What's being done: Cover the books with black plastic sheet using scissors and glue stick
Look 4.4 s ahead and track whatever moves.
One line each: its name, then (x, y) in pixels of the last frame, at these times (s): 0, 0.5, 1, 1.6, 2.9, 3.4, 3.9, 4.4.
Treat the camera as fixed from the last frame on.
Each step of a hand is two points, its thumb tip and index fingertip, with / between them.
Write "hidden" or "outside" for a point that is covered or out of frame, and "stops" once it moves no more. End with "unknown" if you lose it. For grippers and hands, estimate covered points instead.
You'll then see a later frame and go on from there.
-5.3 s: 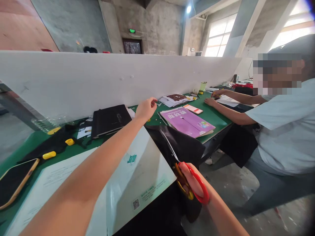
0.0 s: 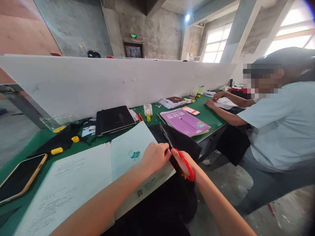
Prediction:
red and yellow scissors: (175, 153) (177, 159) (177, 159) (177, 157) (176, 154) (172, 148) (167, 138) (169, 134)
black plastic sheet: (181, 146) (179, 150) (177, 147) (178, 148) (181, 148) (182, 145) (180, 165) (177, 162)
left hand: (168, 149)/(165, 156) (158, 131)/(160, 128) (164, 115)/(161, 120) (157, 112)/(158, 111) (163, 145)/(163, 148) (164, 147)/(163, 151) (161, 147)/(162, 148) (157, 140)/(158, 142)
right hand: (171, 150)/(178, 162) (172, 156)/(178, 166) (169, 161)/(179, 166) (176, 152)/(178, 167) (170, 151)/(177, 166) (167, 143)/(173, 156) (162, 132)/(167, 145) (164, 128)/(169, 143)

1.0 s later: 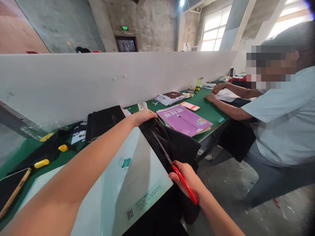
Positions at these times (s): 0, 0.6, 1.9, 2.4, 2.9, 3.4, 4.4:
red and yellow scissors: (175, 168) (175, 166) (173, 164) (169, 156) (162, 144) (165, 138) hidden
black plastic sheet: (175, 152) (177, 152) (180, 154) (180, 151) (179, 175) (175, 171) (174, 165)
left hand: (158, 115)/(155, 121) (150, 113)/(151, 111) (158, 152)/(158, 156) (159, 154)/(158, 159) (157, 153)/(157, 155) (151, 146)/(153, 148) (143, 127)/(144, 126)
right hand: (165, 172)/(178, 175) (173, 161)/(177, 177) (165, 160)/(175, 177) (162, 151)/(170, 165) (155, 137)/(163, 151) (159, 132)/(165, 147) unknown

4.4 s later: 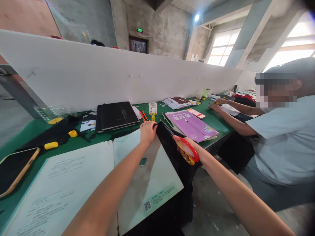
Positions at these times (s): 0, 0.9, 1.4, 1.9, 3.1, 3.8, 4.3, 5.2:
red and yellow scissors: hidden (187, 154) (203, 159) (224, 166) (241, 109) (203, 106) (198, 113) (188, 127)
black plastic sheet: (183, 165) (182, 166) (180, 160) (183, 159) (199, 162) (187, 153) (183, 152) (184, 151)
left hand: (157, 125)/(157, 125) (155, 122)/(157, 125) (165, 122)/(163, 118) (164, 127)/(166, 123) (161, 114)/(160, 115) (160, 115)/(159, 116) (160, 113)/(159, 114) (161, 111)/(161, 112)

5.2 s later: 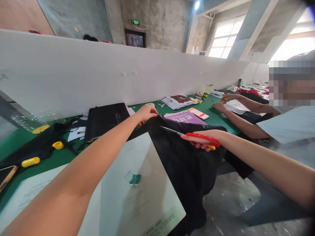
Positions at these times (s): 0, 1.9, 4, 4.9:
red and yellow scissors: (190, 136) hidden (172, 135) (170, 135)
left hand: (158, 116)/(158, 117) (147, 127)/(146, 121) unknown

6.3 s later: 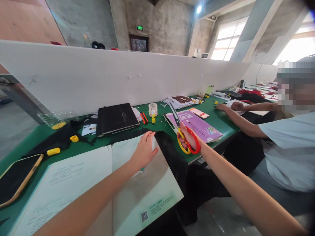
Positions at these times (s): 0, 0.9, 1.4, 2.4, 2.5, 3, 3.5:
red and yellow scissors: (182, 130) (224, 194) (225, 196) (171, 131) (166, 124) (157, 118) (157, 123)
left hand: (156, 146)/(156, 134) outside outside (108, 152)/(110, 147) (112, 144)/(113, 140) (120, 137)/(122, 133) (125, 138)/(123, 133)
right hand: (181, 124)/(180, 137) (212, 188)/(215, 195) (207, 196)/(212, 193) (162, 133)/(169, 132) (163, 130)/(169, 128) (158, 122)/(161, 120) (158, 127)/(161, 123)

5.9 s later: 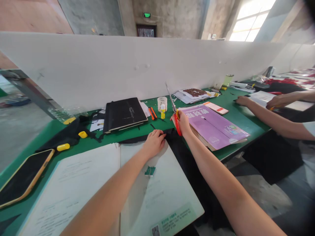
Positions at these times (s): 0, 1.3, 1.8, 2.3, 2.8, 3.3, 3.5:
red and yellow scissors: (175, 111) (204, 112) (194, 119) (195, 120) (194, 120) (187, 119) (186, 119)
black plastic sheet: (193, 172) (189, 170) (196, 167) (195, 168) (196, 163) (198, 164) (199, 164)
left hand: (165, 140)/(167, 135) (167, 126)/(167, 124) (163, 115)/(165, 116) (163, 123)/(160, 122) (164, 118)/(162, 119) stops
right hand: (173, 117)/(174, 118) (205, 118)/(209, 109) (198, 123)/(196, 118) (200, 123)/(198, 118) (195, 125)/(197, 118) (188, 126)/(192, 120) (187, 125)/(192, 122)

